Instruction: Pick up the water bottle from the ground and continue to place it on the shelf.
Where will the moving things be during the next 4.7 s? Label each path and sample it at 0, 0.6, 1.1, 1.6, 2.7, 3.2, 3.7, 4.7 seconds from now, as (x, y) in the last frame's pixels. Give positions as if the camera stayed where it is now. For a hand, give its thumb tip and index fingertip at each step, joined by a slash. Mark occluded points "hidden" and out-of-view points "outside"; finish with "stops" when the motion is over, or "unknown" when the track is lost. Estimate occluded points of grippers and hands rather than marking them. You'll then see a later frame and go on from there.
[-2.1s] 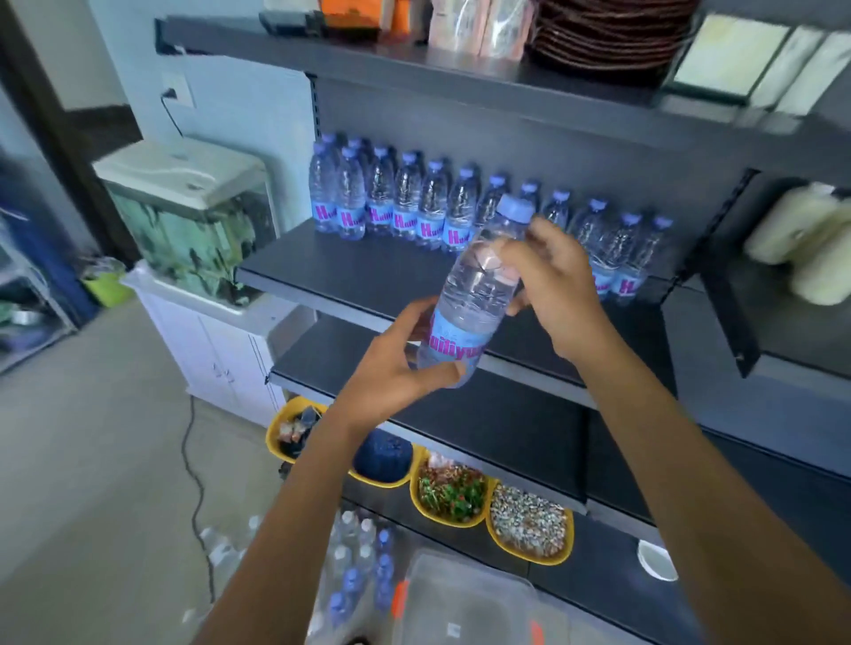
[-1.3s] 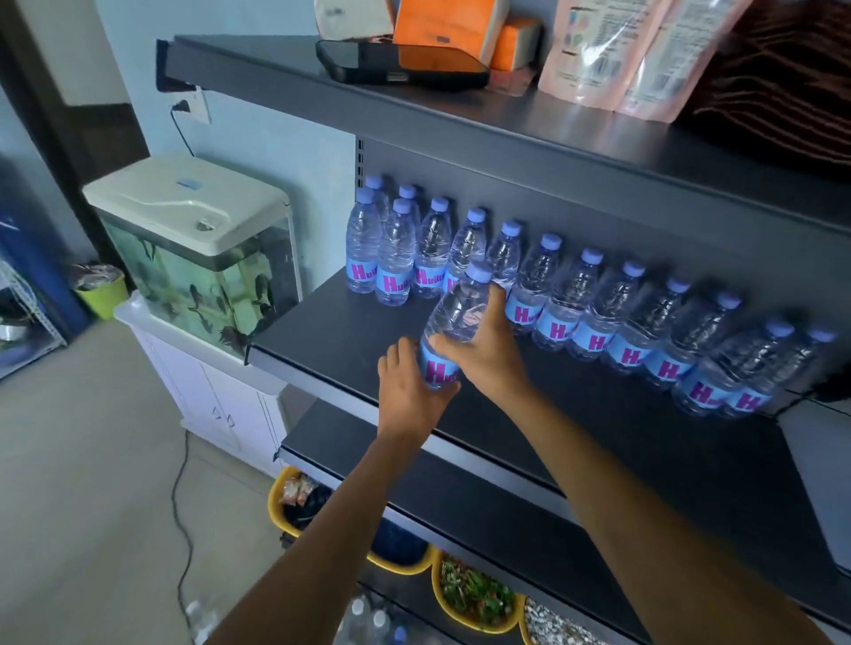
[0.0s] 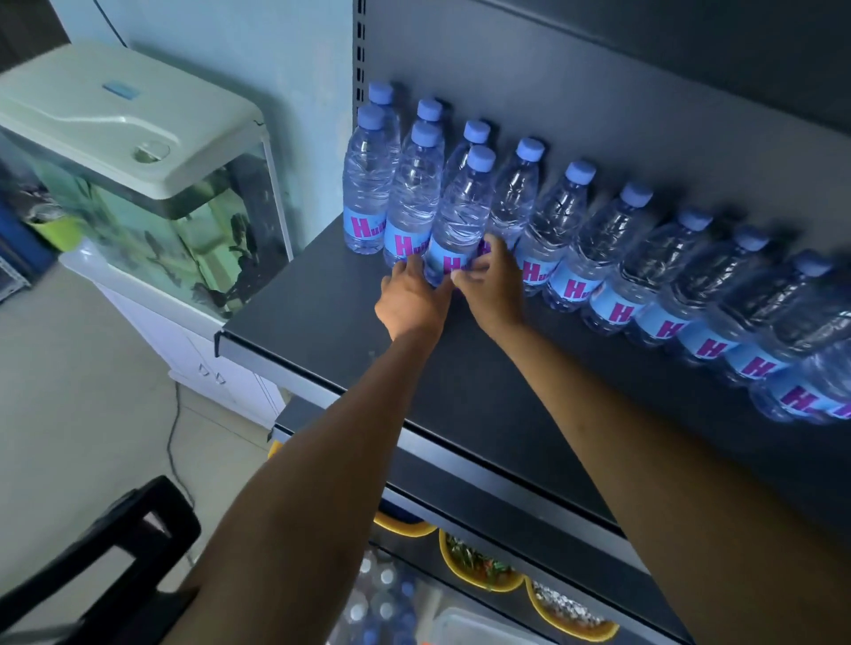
blue-capped water bottle: outside outside outside outside outside outside outside (505, 357)
blue-capped water bottle: (406, 628) (406, 628) (406, 628) (406, 628) (416, 637) outside outside (569, 352)
left hand: (450, 271)/(421, 273) (451, 440)/(436, 433) outside outside outside outside outside (532, 323)/(503, 284)
right hand: (458, 277)/(480, 238) (504, 455)/(491, 434) outside outside/(430, 641) (423, 639)/(422, 617) outside/(486, 628) outside (611, 307)/(596, 263)

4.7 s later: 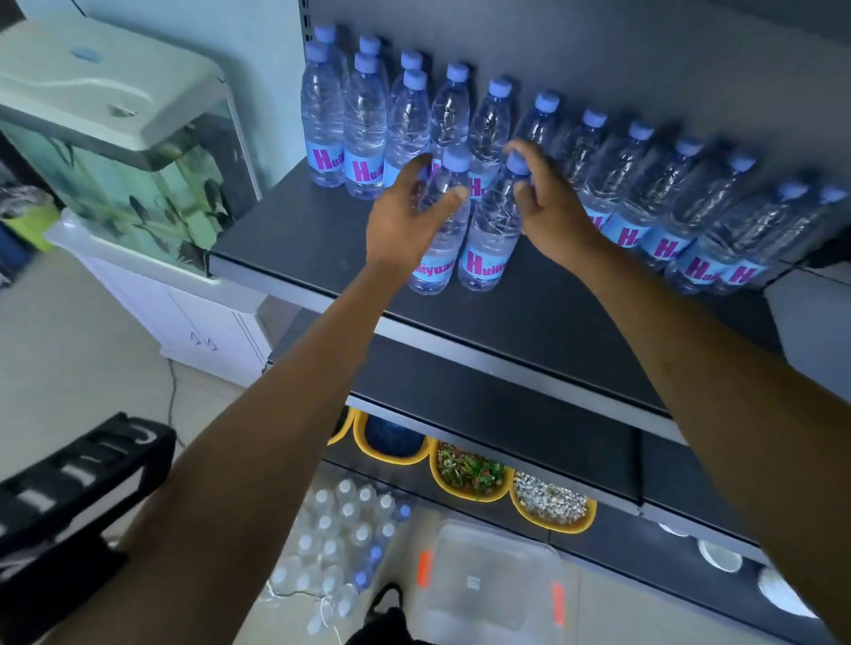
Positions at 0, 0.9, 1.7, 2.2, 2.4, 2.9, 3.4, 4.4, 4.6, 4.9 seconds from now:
blue-capped water bottle: (440, 223) (435, 180) (440, 161) stops
blue-capped water bottle: (496, 226) (495, 201) (492, 176) (489, 168) (489, 169) (489, 167) (484, 155) stops
left hand: (460, 197)/(437, 173) (434, 244)/(405, 227) (433, 220)/(405, 215) (437, 220)/(408, 212) (433, 219)/(407, 212) (438, 219)/(407, 213) (419, 288)/(403, 286) (342, 594)/(325, 595) (360, 584)/(346, 576) (362, 585)/(355, 575)
right hand: (524, 184)/(510, 151) (496, 181)/(507, 131) (461, 230)/(495, 195) (453, 226)/(493, 207) (456, 226)/(490, 213) (458, 231)/(492, 211) (458, 307)/(481, 284) (402, 597)/(405, 574) (386, 582)/(387, 559) (372, 564)/(376, 544)

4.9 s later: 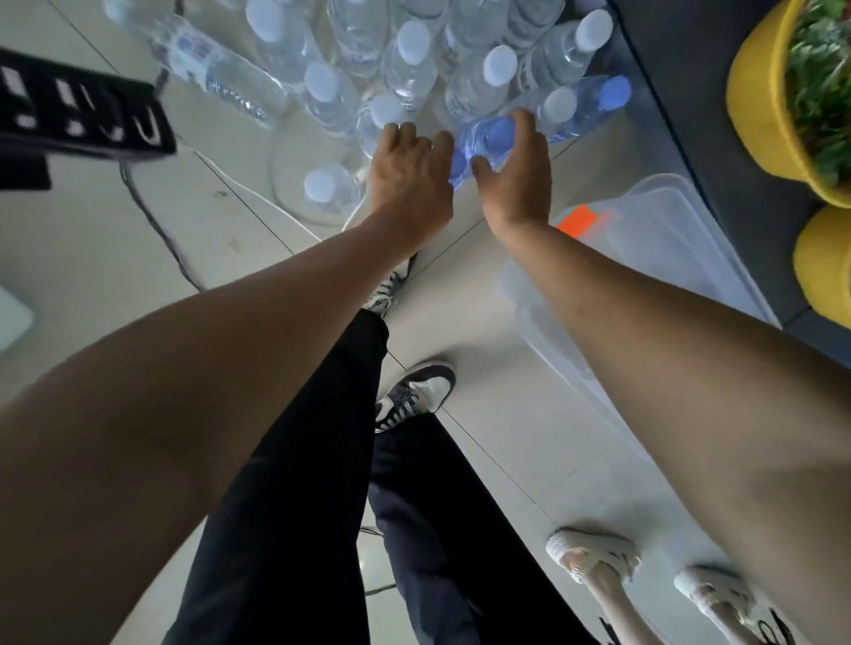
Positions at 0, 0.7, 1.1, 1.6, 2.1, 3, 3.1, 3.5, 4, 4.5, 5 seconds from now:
blue-capped water bottle: (453, 165) outside hidden hidden hidden hidden hidden hidden hidden hidden hidden
blue-capped water bottle: (489, 138) outside hidden hidden hidden hidden hidden hidden hidden hidden hidden
left hand: (439, 184)/(435, 158) outside unknown
right hand: (482, 158)/(507, 124) outside unknown

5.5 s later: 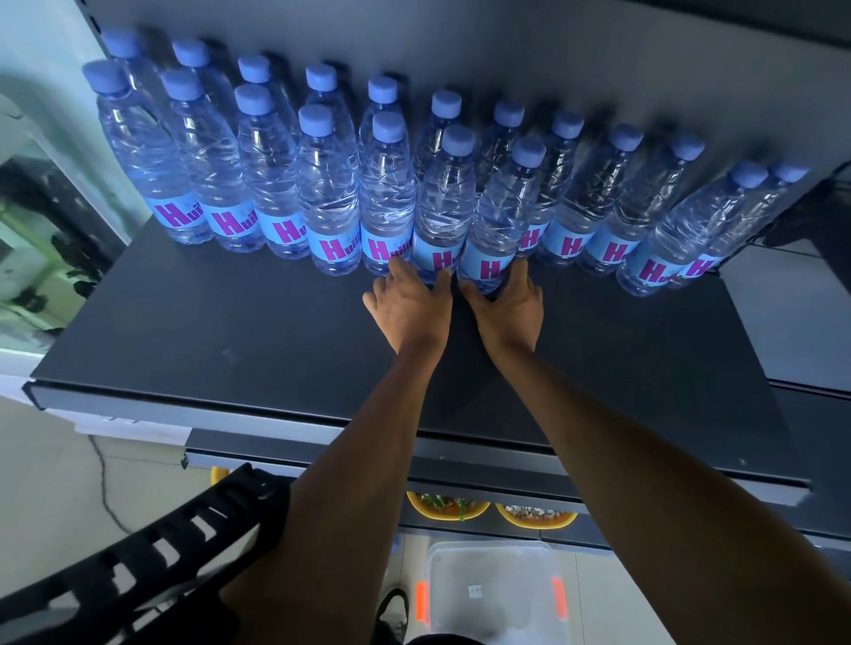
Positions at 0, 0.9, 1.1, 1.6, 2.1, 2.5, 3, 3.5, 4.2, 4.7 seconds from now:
blue-capped water bottle: (390, 545) (390, 545) (390, 545) (390, 545) (390, 545) (390, 545) (391, 542) (391, 574) (424, 614) (677, 557)
white-capped water bottle with black lettering: hidden hidden hidden hidden (372, 600) (372, 600) (372, 600) (378, 605) outside outside
left hand: (441, 266)/(412, 276) (439, 288)/(412, 287) (437, 332)/(412, 332) (367, 588)/(345, 597) outside outside (387, 574)/(366, 560) (385, 602)/(374, 595) outside outside/(567, 639)
right hand: (466, 282)/(501, 270) (465, 287)/(494, 269) (481, 301)/(510, 272) (475, 562)/(475, 523) outside/(438, 643) (409, 623)/(409, 600) (395, 552)/(391, 535) (392, 581)/(393, 571) (431, 642)/(470, 636) (819, 609)/(835, 554)

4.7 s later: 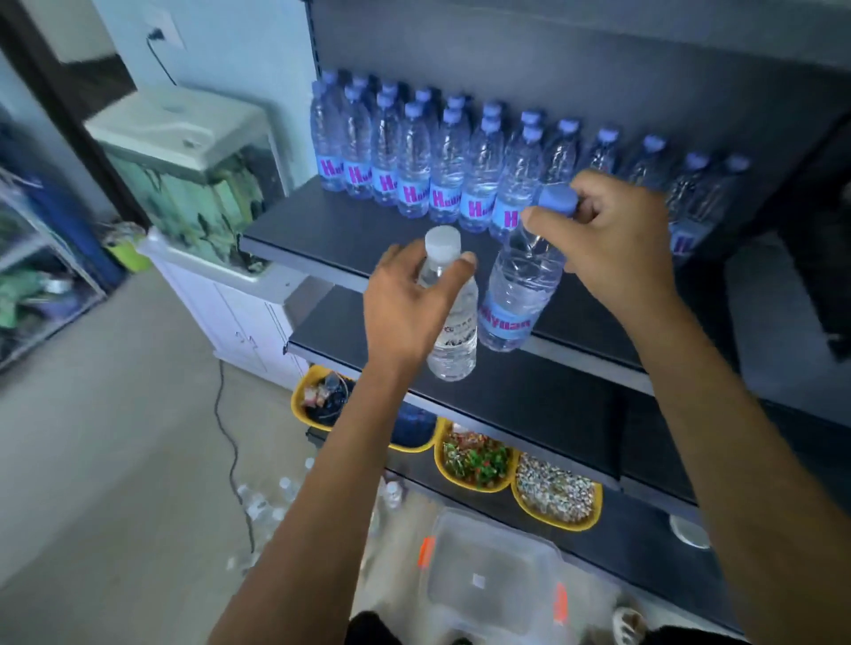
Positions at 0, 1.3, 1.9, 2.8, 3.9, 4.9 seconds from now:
blue-capped water bottle: (524, 273) (558, 213) (552, 197) stops
white-capped water bottle with black lettering: (449, 306) (495, 202) (498, 202) (601, 218) (600, 203) (597, 190)
left hand: (464, 255)/(451, 267) (513, 175)/(503, 169) (519, 173)/(512, 168) (556, 241)/(560, 232) (566, 262)/(561, 243) (437, 370)/(435, 363)
right hand: (528, 210)/(569, 230) (561, 189)/(575, 151) (550, 183)/(587, 134) (557, 256)/(600, 238) (563, 241)/(598, 235) (471, 364)/(480, 343)

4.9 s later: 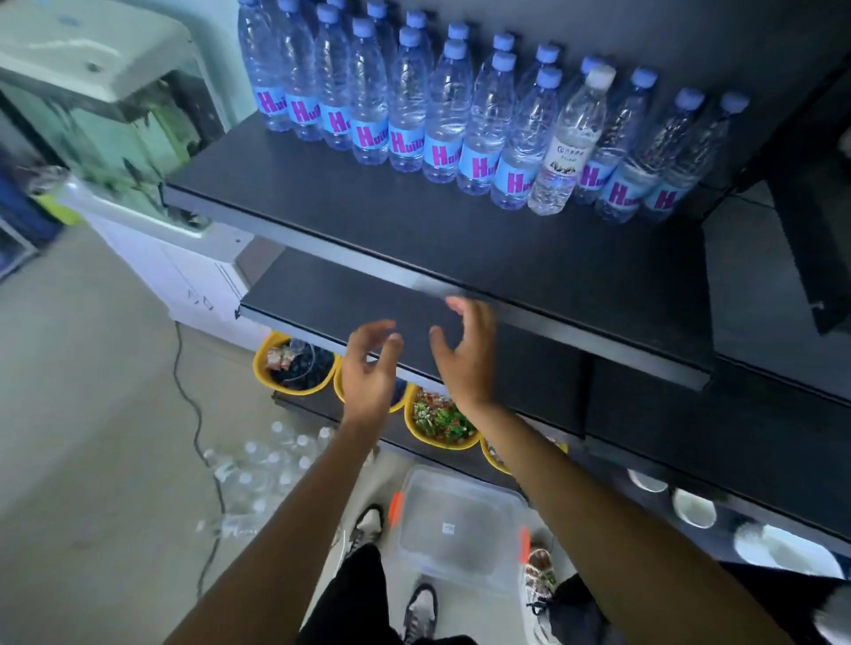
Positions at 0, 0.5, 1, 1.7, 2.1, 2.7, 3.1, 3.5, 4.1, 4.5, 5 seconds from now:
white-capped water bottle with gold emblem: hidden (309, 536) (309, 536) (312, 532) (299, 506) (297, 342) (456, 247) (558, 190) (553, 181) (557, 184) (596, 183)
white-capped water bottle with gold emblem: hidden (334, 480) (334, 480) (338, 478) (335, 471) (359, 360) (518, 268) (608, 215) (620, 203) (620, 199) (656, 207)
left hand: (394, 342)/(393, 333) (251, 470)/(251, 465) (279, 536)/(268, 534) (318, 538)/(313, 534) (308, 505)/(299, 497) (322, 331)/(311, 323) (495, 163)/(471, 169) (595, 142)/(580, 138) (563, 205)/(557, 169) (547, 238)/(529, 204) (582, 240)/(556, 216)
right hand: (433, 333)/(443, 310) (359, 466)/(363, 446) (335, 516)/(339, 493) (337, 479)/(344, 471) (335, 471)/(341, 463) (355, 350)/(365, 331) (532, 213)/(534, 195) (629, 171)/(629, 165) (619, 164)/(659, 165) (615, 197)/(665, 162) (591, 251)/(634, 241)

